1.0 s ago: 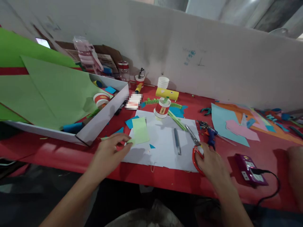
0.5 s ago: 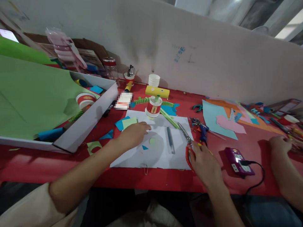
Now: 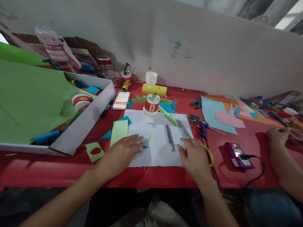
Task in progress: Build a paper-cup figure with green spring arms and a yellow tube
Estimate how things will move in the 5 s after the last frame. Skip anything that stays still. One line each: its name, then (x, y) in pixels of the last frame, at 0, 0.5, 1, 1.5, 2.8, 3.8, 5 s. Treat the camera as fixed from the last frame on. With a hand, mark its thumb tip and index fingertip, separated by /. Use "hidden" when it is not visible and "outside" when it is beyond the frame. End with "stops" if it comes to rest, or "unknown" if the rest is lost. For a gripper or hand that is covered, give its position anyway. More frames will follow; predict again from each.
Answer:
grey-blue pen: (170, 137) (170, 137) (170, 137) hidden (178, 138) (190, 134) (169, 133)
small green paper circle: (151, 140) (151, 140) (153, 140) (151, 133) (146, 138) stops
small blue paper triangle: (144, 147) (137, 151) (129, 154) (122, 158) stops
left hand: (137, 150)/(144, 146) (123, 167)/(137, 160) (134, 151)/(144, 149) (147, 135)/(154, 130) (159, 155)/(162, 140) (134, 150)/(140, 149) (146, 150)/(154, 141)
right hand: (180, 145)/(180, 140) (167, 142)/(170, 135) (152, 140)/(152, 139) (156, 131)/(153, 133) (173, 140)/(173, 142) (177, 132)/(178, 134) (160, 131)/(160, 134)

